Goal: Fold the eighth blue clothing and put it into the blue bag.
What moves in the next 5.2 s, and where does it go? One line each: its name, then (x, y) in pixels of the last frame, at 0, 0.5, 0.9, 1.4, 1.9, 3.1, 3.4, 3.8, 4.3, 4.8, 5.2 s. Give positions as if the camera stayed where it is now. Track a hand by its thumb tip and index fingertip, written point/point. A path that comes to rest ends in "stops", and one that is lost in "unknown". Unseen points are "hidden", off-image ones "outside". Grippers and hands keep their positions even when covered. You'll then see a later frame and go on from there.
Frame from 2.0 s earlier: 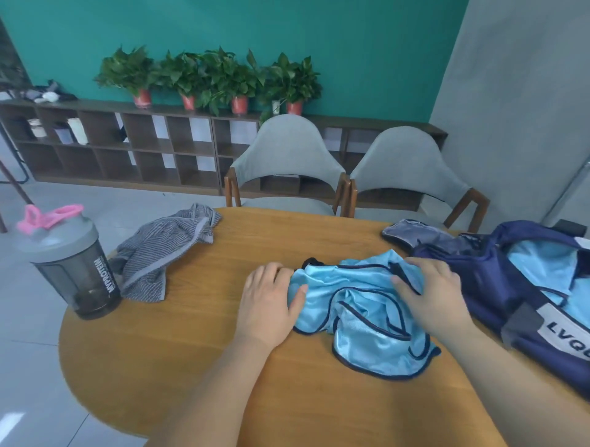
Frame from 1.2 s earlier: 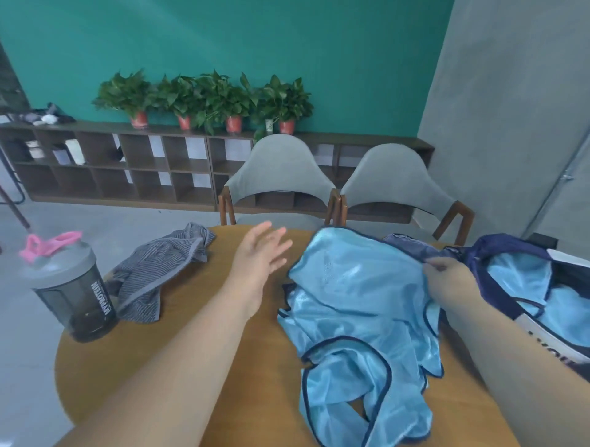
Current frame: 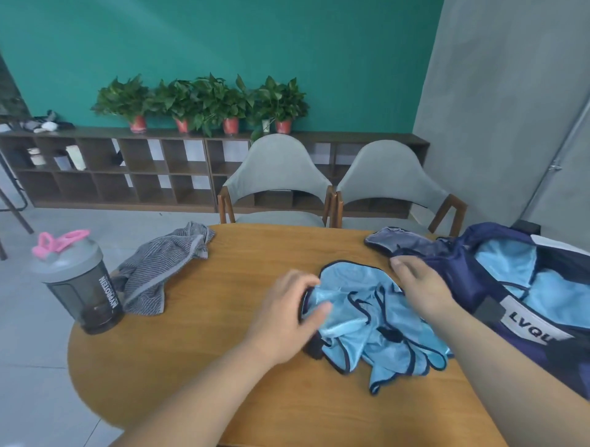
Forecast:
light blue sports vest with dark trim: (373, 323) (358, 311) (337, 297) (305, 300) (311, 287) (318, 295) stops
left hand: (327, 301)/(318, 278) (272, 244)/(275, 260) (269, 210)/(279, 213) (275, 221)/(265, 208) (271, 311)/(270, 294) (237, 304)/(236, 292) (231, 307)/(244, 297) (254, 312)/(256, 302) (255, 315)/(255, 307) (256, 311)/(263, 303) (255, 310)/(265, 305)
right hand: (391, 263)/(392, 261) (432, 305)/(426, 287) (409, 238)/(392, 232) (380, 220)/(383, 191) (349, 317)/(342, 298) (269, 333)/(246, 314) (265, 325)/(272, 320) (286, 317)/(289, 284) (274, 322)/(268, 309) (269, 323)/(262, 317) (269, 321)/(262, 312)

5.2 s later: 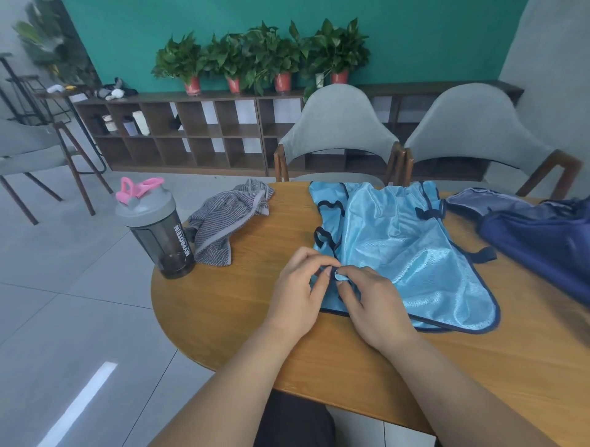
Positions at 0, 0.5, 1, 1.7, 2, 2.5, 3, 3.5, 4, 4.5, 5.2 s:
light blue sports vest with dark trim: (398, 253) (406, 255) (380, 238) (389, 243) (389, 242) (386, 240) (390, 239) (386, 239) (399, 218) (416, 167) (431, 121)
left hand: (327, 268)/(337, 263) (324, 217)/(333, 212) (285, 244)/(291, 241) (298, 249)/(300, 260) (295, 247)/(298, 257) (290, 246)/(294, 250) (290, 246)/(292, 250) (293, 249)/(297, 245) (303, 215)/(305, 211) (301, 135)/(303, 139) (292, 34)/(296, 40)
right hand: (342, 281)/(333, 271) (318, 297)/(346, 266) (449, 299)/(440, 276) (489, 267)/(496, 259) (476, 285)/(491, 284) (473, 307)/(467, 287) (507, 278)/(506, 268) (490, 282)/(490, 274) (542, 233)/(527, 225) outside/(564, 132) outside

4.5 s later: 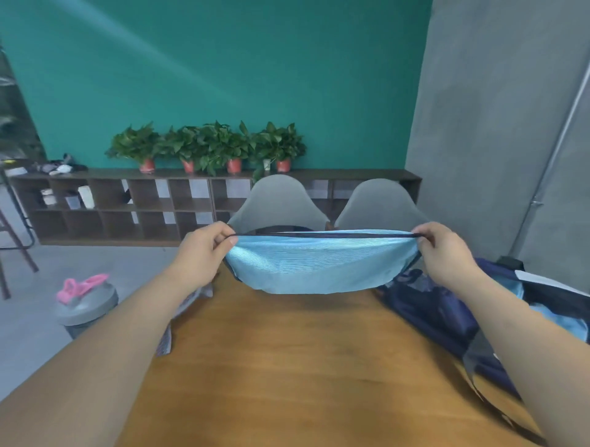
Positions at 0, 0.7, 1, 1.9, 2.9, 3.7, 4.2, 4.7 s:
light blue sports vest with dark trim: (321, 261) (325, 230) (321, 220) (312, 255) (325, 197) (328, 269) (319, 131) (302, 298)
left hand: (234, 238)/(236, 242) (225, 175)/(229, 176) (212, 121)/(215, 121) (205, 145)/(208, 148) (204, 91)/(211, 91) (227, 166)/(235, 171) (197, 72)/(202, 68) (230, 333)/(232, 324)
right hand: (425, 239)/(410, 236) (424, 194)/(417, 190) (434, 134)/(429, 135) (419, 142)/(421, 148) (470, 79)/(468, 78) (420, 160)/(416, 163) (442, 81)/(439, 81) (378, 332)/(378, 328)

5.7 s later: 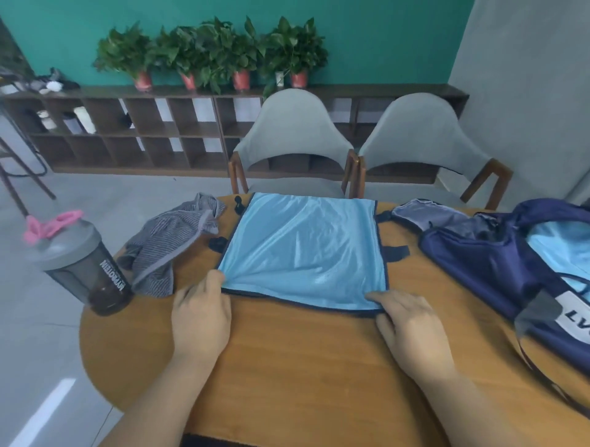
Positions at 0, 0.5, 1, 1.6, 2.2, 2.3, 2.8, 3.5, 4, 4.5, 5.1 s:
light blue sports vest with dark trim: (309, 251) (315, 250) (313, 273) (326, 326) (326, 311) (324, 318) (328, 314) (338, 366) (323, 363) (317, 347) (319, 348)
left hand: (212, 300)/(218, 291) (215, 298)/(220, 291) (209, 328)/(211, 325) (203, 312)/(206, 317) (217, 300)/(232, 284) (220, 307)/(233, 297) (210, 255)/(229, 254) (241, 317)/(239, 300) (253, 266)/(248, 249) (257, 269)/(255, 257) (246, 262)/(249, 254)
right hand: (384, 318)/(372, 299) (410, 303)/(404, 289) (423, 320)/(418, 309) (461, 321)/(458, 314) (423, 305)/(414, 290) (425, 312)/(413, 304) (435, 264)/(425, 259) (434, 323)/(419, 312) (288, 282)/(288, 261) (267, 261)/(270, 261) (277, 254)/(282, 247)

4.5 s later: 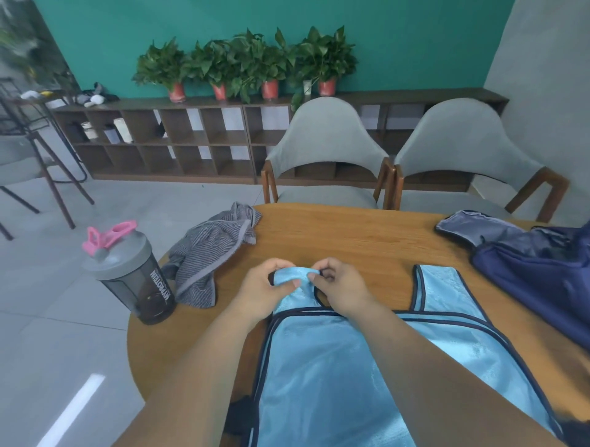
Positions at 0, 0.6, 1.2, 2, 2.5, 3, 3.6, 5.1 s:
light blue sports vest with dark trim: (364, 369) (367, 370) (364, 361) (371, 368) (386, 371) (385, 377) (382, 390) (383, 383)
left hand: (300, 282)/(297, 270) (289, 274)/(290, 266) (289, 252)/(296, 257) (324, 283)/(315, 261) (350, 293)/(331, 266) (345, 288)/(330, 266) (311, 312)/(304, 302) (290, 312)/(287, 301)
right hand: (309, 274)/(311, 273) (321, 268)/(326, 260) (314, 265)/(320, 251) (382, 273)/(370, 256) (429, 290)/(429, 270) (426, 288)/(423, 271) (460, 328)/(468, 318) (478, 316)/(480, 308)

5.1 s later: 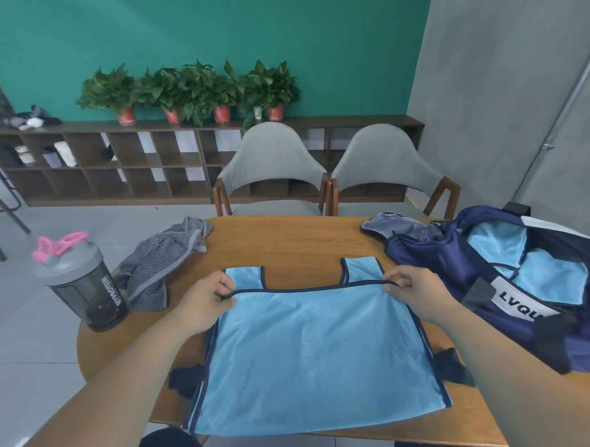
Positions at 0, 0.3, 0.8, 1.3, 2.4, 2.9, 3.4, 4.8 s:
light blue sports vest with dark trim: (313, 350) (315, 339) (312, 320) (308, 321) (309, 309) (308, 310) (310, 309) (318, 310)
left hand: (236, 303)/(233, 293) (230, 281)/(232, 279) (221, 275)/(233, 269) (223, 278)/(229, 264) (295, 307)/(278, 282) (268, 314)/(251, 289) (279, 331)/(262, 300) (193, 323)/(196, 305)
right hand: (383, 288)/(383, 281) (384, 262)/(384, 259) (373, 254)/(362, 253) (372, 254)/(359, 244) (312, 299)/(318, 276) (348, 307)/(358, 284) (328, 337)/(337, 305) (235, 346)/(237, 314)

